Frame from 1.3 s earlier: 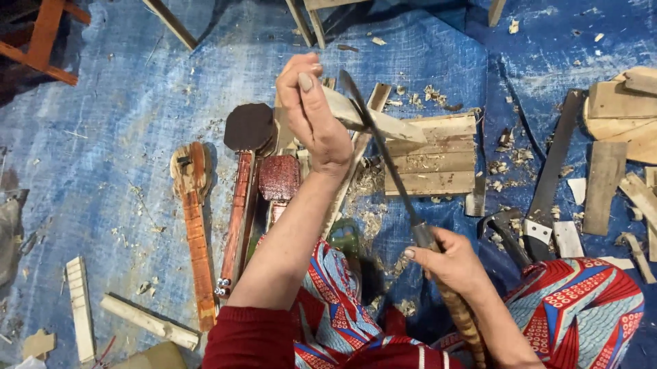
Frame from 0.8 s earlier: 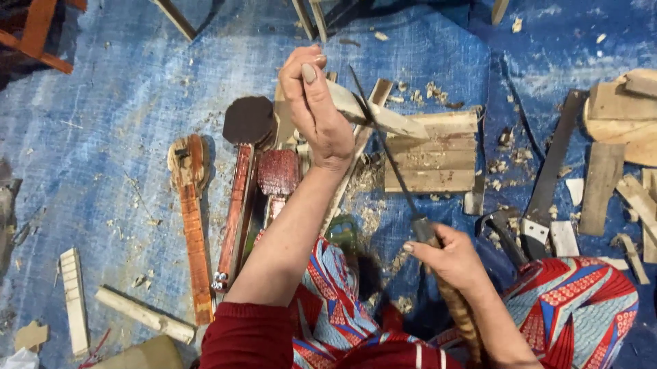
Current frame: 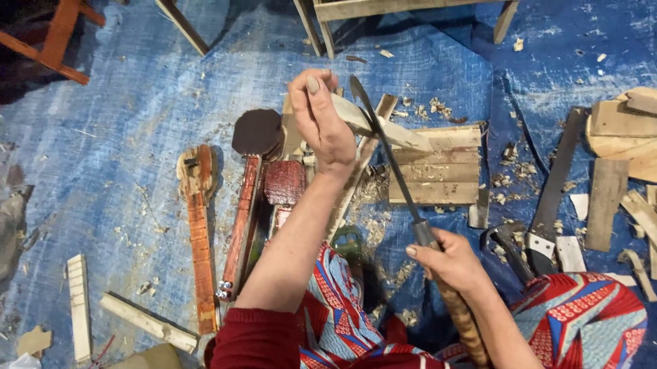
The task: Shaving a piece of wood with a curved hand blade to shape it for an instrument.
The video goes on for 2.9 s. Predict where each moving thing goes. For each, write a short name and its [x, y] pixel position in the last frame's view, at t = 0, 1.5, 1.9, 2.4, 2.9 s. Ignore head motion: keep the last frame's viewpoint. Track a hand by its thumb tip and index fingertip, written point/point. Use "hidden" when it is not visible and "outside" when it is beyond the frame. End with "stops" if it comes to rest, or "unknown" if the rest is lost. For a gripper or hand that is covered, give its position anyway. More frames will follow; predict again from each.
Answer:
long pale wooden plank: [361, 120] [360, 124] [369, 119] [363, 112] [374, 97]
curved blade with wooden handle: [419, 221] [422, 222] [413, 216] [436, 199] [450, 197]
left hand: [313, 83]/[328, 73] [324, 80]/[338, 70] [308, 76]/[321, 67] [346, 68]/[304, 42] [360, 76]/[336, 55]
right hand: [411, 251]/[421, 255] [407, 250]/[412, 246] [400, 252]/[406, 247] [423, 223]/[433, 228] [446, 221]/[460, 219]

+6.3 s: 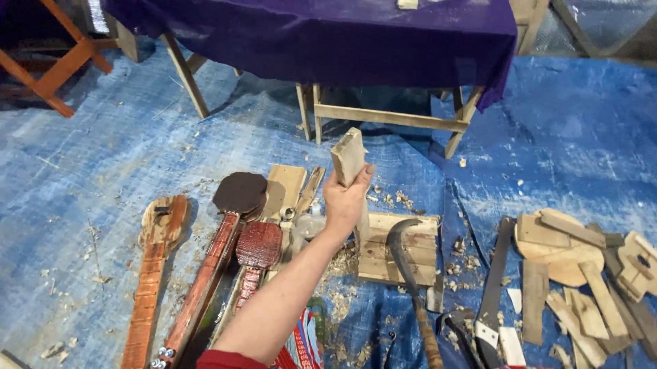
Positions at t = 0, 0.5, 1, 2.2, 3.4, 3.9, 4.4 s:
curved blade with wooden handle: [417, 297] [417, 297] [417, 297] [422, 293] [397, 291] [401, 288] [398, 284]
left hand: [375, 163]/[363, 161] [376, 163]/[365, 161] [372, 173]/[363, 162] [349, 155]/[328, 135] [323, 159]/[320, 150] [329, 152]/[326, 150] [328, 150]/[325, 148]

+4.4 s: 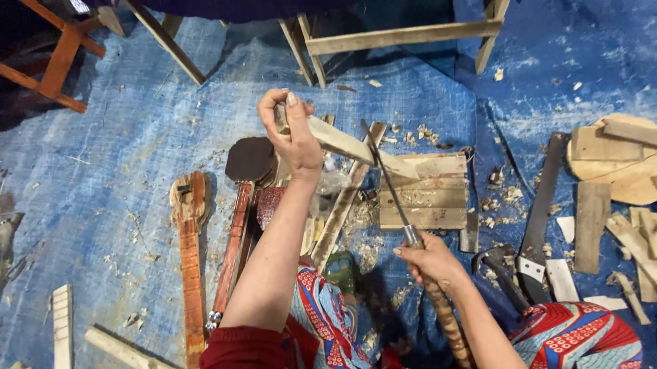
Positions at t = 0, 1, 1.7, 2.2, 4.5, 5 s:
long pale wooden plank: [347, 145] [342, 145] [329, 129] [305, 125] [246, 115] [315, 112]
curved blade with wooden handle: [409, 229] [425, 232] [443, 243] [410, 272] stops
left hand: [289, 95]/[286, 92] [289, 93]/[289, 90] [316, 103]/[307, 89] [240, 92]/[250, 86] [250, 110]/[257, 109] [323, 108]/[325, 106]
right hand: [397, 253]/[404, 249] [419, 244]/[425, 249] [443, 265]/[457, 261] [467, 219]/[483, 200] outside/[343, 366] [448, 243]/[460, 225]

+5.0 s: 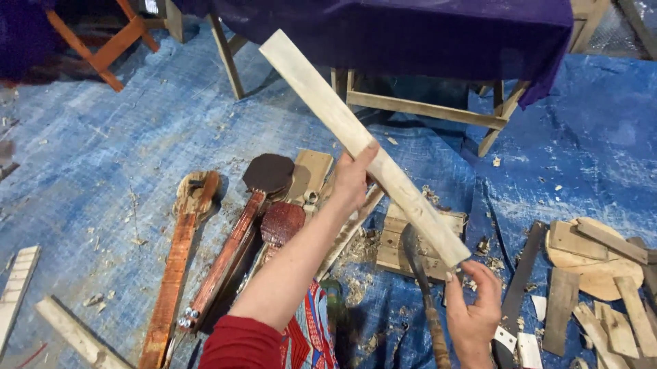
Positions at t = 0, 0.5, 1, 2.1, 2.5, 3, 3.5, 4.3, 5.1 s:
long pale wooden plank: [364, 149] [391, 159] [387, 191] [402, 194] [390, 171] [383, 181] [382, 155] [388, 161] [377, 169]
curved blade with wooden handle: [428, 297] [428, 297] [428, 297] [428, 297] [436, 285] [443, 299] [443, 299] [454, 299] [414, 272]
left hand: [375, 146]/[372, 147] [408, 177]/[406, 171] [358, 140]/[360, 137] [397, 158]/[387, 140] [392, 156]/[375, 130] [390, 165]/[372, 137] [393, 157]/[372, 129] [401, 154]/[369, 139] [367, 133]/[339, 133]
right hand: [452, 281]/[465, 267] [425, 280]/[455, 260] [438, 292]/[458, 288] [427, 294]/[434, 274] [416, 300]/[429, 279] [528, 212]/[574, 194] [488, 268]/[501, 252] [437, 321]/[446, 326] [402, 298]/[405, 291]

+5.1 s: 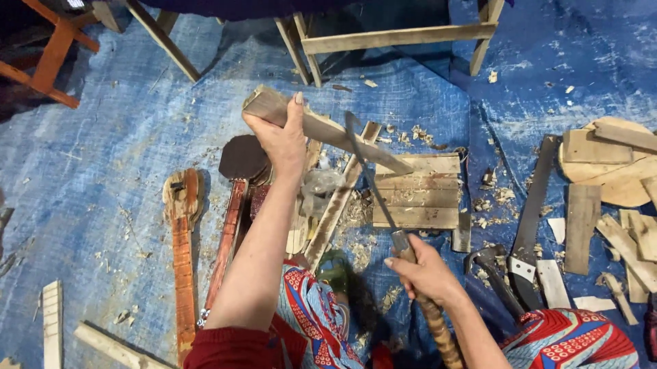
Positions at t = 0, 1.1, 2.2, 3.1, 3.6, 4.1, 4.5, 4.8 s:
long pale wooden plank: [328, 131] [329, 130] [330, 130] [336, 128] [339, 124] [356, 132] [350, 135] [352, 138]
curved blade with wooden handle: [397, 234] [420, 230] [428, 240] [457, 244] [442, 237] [412, 225] [422, 224] [418, 234]
left hand: [303, 91]/[272, 99] [305, 97]/[269, 91] [307, 98]/[280, 95] [290, 99]/[274, 81] [303, 107]/[287, 87] [339, 118]/[332, 98] [329, 122]/[323, 99] [330, 125]/[325, 101]
right hand: [393, 259]/[397, 250] [412, 247]/[417, 246] [423, 255]/[432, 250] [442, 266]/[452, 266] [447, 266]/[453, 266] [427, 264]/[429, 258] [425, 259]/[427, 253] [421, 267]/[422, 258]

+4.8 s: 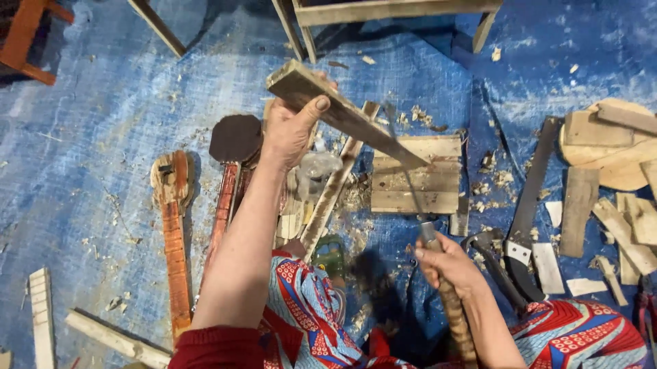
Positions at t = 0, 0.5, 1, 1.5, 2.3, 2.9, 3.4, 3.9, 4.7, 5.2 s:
long pale wooden plank: [349, 120] [298, 82] [312, 126] [366, 137] [397, 98] [385, 90] [396, 84] [386, 88] [323, 98] [303, 99]
curved blade with wooden handle: [426, 225] [430, 253] [412, 260] [412, 260] [412, 260] [412, 260] [412, 260] [412, 260] [443, 247] [482, 259]
left hand: [325, 104]/[319, 78] [294, 74]/[287, 63] [250, 68]/[272, 62] [320, 72]/[335, 47] [384, 117]/[394, 97] [381, 118]/[380, 84] [403, 149]/[385, 81] [391, 142]/[382, 94] [332, 92]/[316, 75] [321, 104]/[304, 83]
right hand: [416, 257]/[417, 248] [438, 250]/[448, 251] [459, 211]/[459, 205] [418, 230]/[401, 229] [409, 236]/[408, 224] [402, 240]/[402, 219] [409, 235]/[412, 216] [409, 229]/[410, 212] [430, 243]/[440, 230] [431, 246]/[435, 248]

